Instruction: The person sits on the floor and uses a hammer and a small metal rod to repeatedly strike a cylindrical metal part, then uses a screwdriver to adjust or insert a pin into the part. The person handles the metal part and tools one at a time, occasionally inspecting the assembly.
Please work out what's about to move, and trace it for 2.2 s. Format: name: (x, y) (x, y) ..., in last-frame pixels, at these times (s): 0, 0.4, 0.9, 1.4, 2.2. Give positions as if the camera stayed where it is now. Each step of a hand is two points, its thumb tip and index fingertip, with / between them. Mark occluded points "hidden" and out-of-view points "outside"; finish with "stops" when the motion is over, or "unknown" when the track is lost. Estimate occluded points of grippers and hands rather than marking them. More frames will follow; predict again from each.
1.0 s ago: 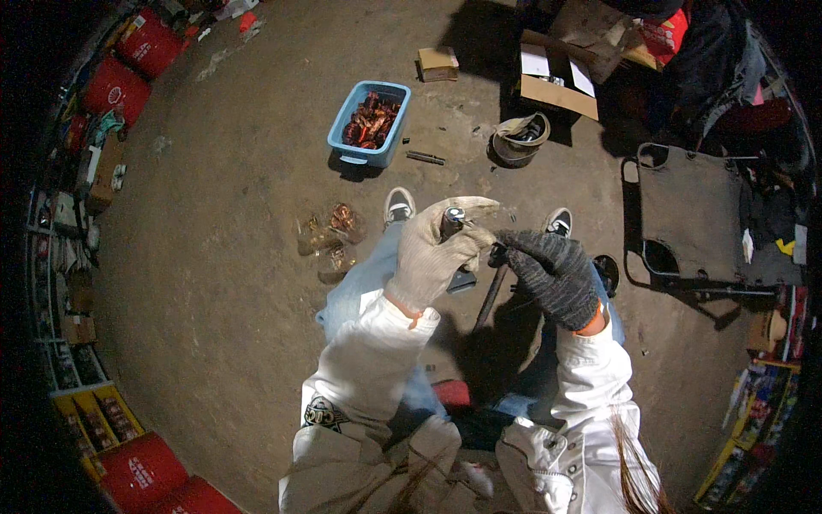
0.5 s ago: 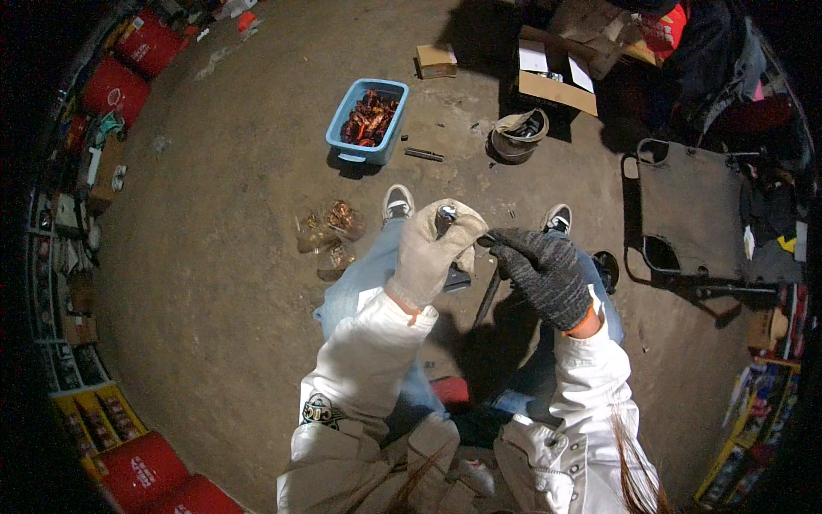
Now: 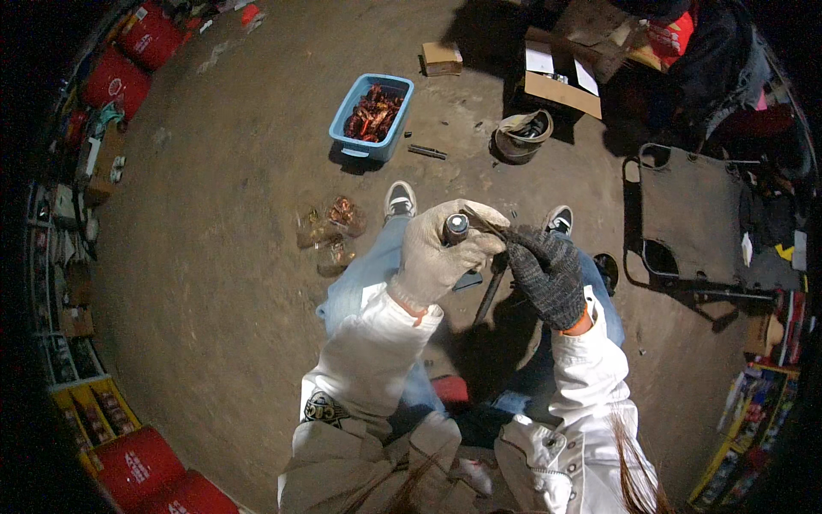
cylindrical metal part: (455, 229) (464, 244) (479, 251) (522, 223) (465, 217)
green-handled screwdriver: (501, 233) (501, 240) (523, 251) (544, 221) (514, 236)
left hand: (500, 241)/(498, 223) (503, 260)/(499, 230) (479, 235)/(495, 171) (505, 258)/(519, 209) (473, 217)/(481, 186)
right hand: (509, 255)/(500, 230) (509, 261)/(505, 234) (500, 263)/(496, 230) (507, 232)/(523, 222) (532, 257)/(527, 238)

